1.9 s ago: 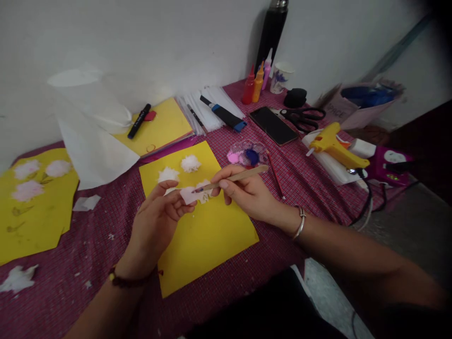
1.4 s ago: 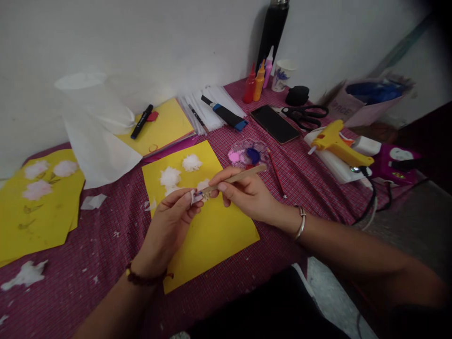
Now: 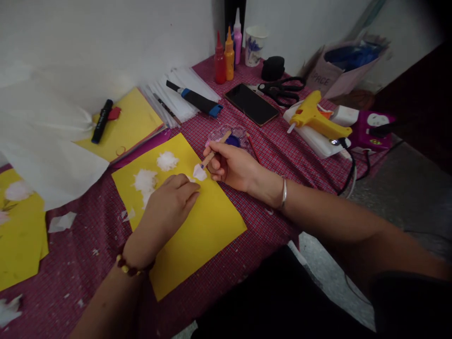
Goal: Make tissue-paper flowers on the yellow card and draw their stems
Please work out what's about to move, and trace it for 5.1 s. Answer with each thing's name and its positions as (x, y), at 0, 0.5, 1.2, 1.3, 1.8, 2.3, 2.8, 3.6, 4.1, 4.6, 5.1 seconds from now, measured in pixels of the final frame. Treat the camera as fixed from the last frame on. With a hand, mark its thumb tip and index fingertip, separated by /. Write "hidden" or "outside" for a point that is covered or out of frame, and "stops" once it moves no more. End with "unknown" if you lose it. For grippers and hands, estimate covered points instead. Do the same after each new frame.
wooden craft stick: (215, 150) (216, 148) (215, 151) (215, 152) (210, 171) (203, 185) (209, 156) (207, 169) (205, 147) (188, 167) (193, 168)
small white tissue piece: (199, 173) (198, 176) (195, 182) (190, 182) (165, 183) (165, 183) (176, 180) (194, 176) hidden hidden hidden
left hand: (195, 194)/(200, 194) (190, 191)/(192, 195) (176, 183)/(179, 181) (161, 174)/(160, 171) (149, 164)/(163, 174) (148, 168)/(160, 171) (154, 169)/(168, 175) (164, 179)/(171, 186) (145, 174)/(143, 185) (154, 172)/(154, 179) (154, 173)/(154, 179)
right hand: (208, 142)/(207, 152) (206, 142)/(206, 155) (200, 152)/(202, 164) (199, 155)/(202, 166) (193, 180)/(197, 188) (192, 189)/(191, 193) (202, 155)/(197, 160) (192, 183)/(198, 176) (188, 156)/(183, 161) (173, 179)/(179, 190) (178, 178)/(184, 189)

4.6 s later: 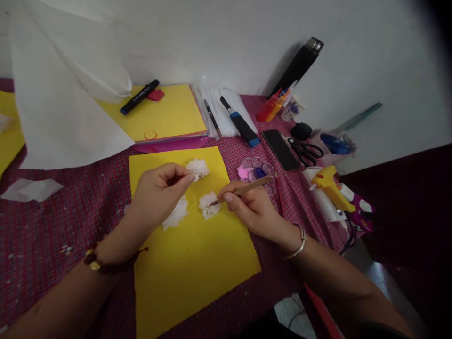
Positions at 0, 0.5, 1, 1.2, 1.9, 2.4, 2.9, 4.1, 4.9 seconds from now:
wooden craft stick: (242, 190) (242, 191) (246, 182) (252, 182) (243, 192) (243, 191) (243, 197) (250, 188) (255, 188)
small white tissue piece: (44, 189) (44, 189) (44, 189) (44, 189) (44, 189) (44, 189) (44, 189) (44, 189) (76, 207)
left hand: (196, 177)/(192, 184) (196, 179)/(192, 184) (211, 203)/(209, 207) (211, 203)/(210, 207) (208, 206)/(204, 207) (203, 209)/(199, 208) (205, 206)/(202, 210) (110, 220)/(106, 231) (67, 203)/(65, 206)
right hand: (223, 196)/(219, 207) (225, 196)/(221, 208) (231, 186)/(233, 202) (237, 184)/(238, 202) (226, 197)/(221, 205) (226, 196)/(222, 204) (225, 202)/(218, 208) (243, 184)/(238, 190) (243, 189)/(237, 194)

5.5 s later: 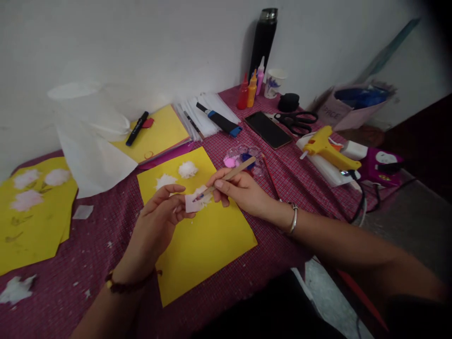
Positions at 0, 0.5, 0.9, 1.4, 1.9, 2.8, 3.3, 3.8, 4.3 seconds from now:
wooden craft stick: (225, 177) (225, 179) (229, 178) (225, 189) (232, 180) (233, 189) (234, 186) (233, 177) (235, 173)
small white tissue piece: (194, 202) (193, 201) (195, 201) (198, 203) (212, 189) (188, 194) (192, 195) (196, 198) (192, 192)
left hand: (186, 200)/(184, 190) (193, 204)/(186, 193) (188, 197)/(191, 196) (204, 210)/(198, 197) (191, 200)/(188, 195) (197, 200)/(194, 199) (191, 204)/(193, 199) (195, 205)/(199, 198) (193, 194)/(195, 211)
right hand: (213, 183)/(209, 187) (215, 182)/(208, 188) (216, 182)/(210, 188) (210, 202)/(212, 195) (217, 189)/(222, 185) (215, 191)/(202, 199) (218, 186)/(206, 196) (216, 182)/(213, 190) (218, 182)/(212, 182)

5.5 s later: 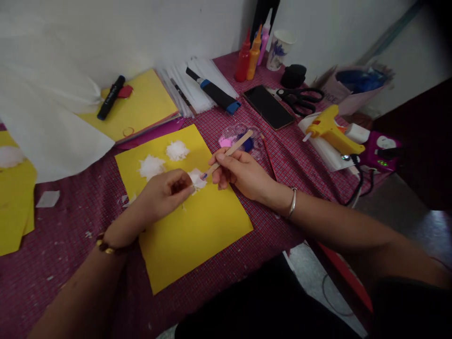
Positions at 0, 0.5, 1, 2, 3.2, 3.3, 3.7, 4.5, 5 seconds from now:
wooden craft stick: (227, 153) (227, 154) (224, 171) (227, 152) (227, 174) (227, 174) (225, 172) (241, 148) (226, 154)
small white tissue piece: (48, 199) (48, 199) (48, 199) hidden (173, 188) (176, 188) (177, 188) (202, 173) (206, 169)
left hand: (193, 189)/(187, 191) (194, 184)/(188, 191) (192, 180)/(193, 187) (40, 161)/(12, 171) (184, 194)/(182, 188) (187, 194)/(186, 187) (187, 194)/(187, 185) (202, 172)/(211, 170) (203, 181)/(211, 177)
right hand: (214, 152)/(213, 164) (212, 155)/(212, 166) (205, 180)/(204, 190) (216, 154)/(215, 164) (210, 181)/(199, 183) (210, 183)/(197, 186) (209, 180)/(196, 182) (224, 146)/(218, 160) (218, 143)/(215, 158)

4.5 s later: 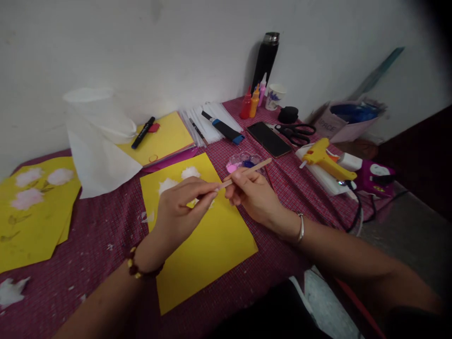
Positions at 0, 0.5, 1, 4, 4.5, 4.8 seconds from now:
wooden craft stick: (244, 174) (231, 178) (230, 192) (301, 221) (305, 231) (310, 234)
small white tissue piece: (214, 193) (216, 190) (225, 209) hidden hidden hidden
left hand: (214, 193)/(220, 191) (213, 199)/(220, 196) (199, 220)/(204, 216) unknown
right hand: (231, 173)/(226, 183) (226, 169)/(223, 181) (228, 180)/(231, 187) (290, 217)/(280, 220) (308, 232)/(296, 239) (310, 239)/(297, 246)

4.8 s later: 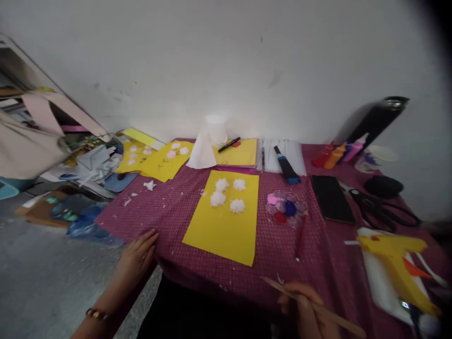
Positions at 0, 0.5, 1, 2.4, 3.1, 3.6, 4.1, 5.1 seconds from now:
wooden craft stick: (313, 307) (320, 296) (274, 216) (269, 187) stops
red paintbrush: (301, 236) (301, 236) (301, 236) (301, 236) (313, 226) (298, 222) (256, 198) (256, 196)
left hand: (155, 245)/(160, 234) (182, 201)/(193, 187) (213, 243)/(226, 247) (197, 198)/(203, 194) (218, 170)/(219, 166) (214, 174)/(218, 168) (206, 168)/(204, 179) (214, 177)/(220, 168)
right hand: (299, 295)/(286, 292) (307, 277)/(295, 271) (263, 226)/(257, 219) (266, 255)/(263, 238) (303, 238)/(304, 219) (294, 221)/(291, 218) (261, 193)/(253, 197) (252, 191)/(249, 197)

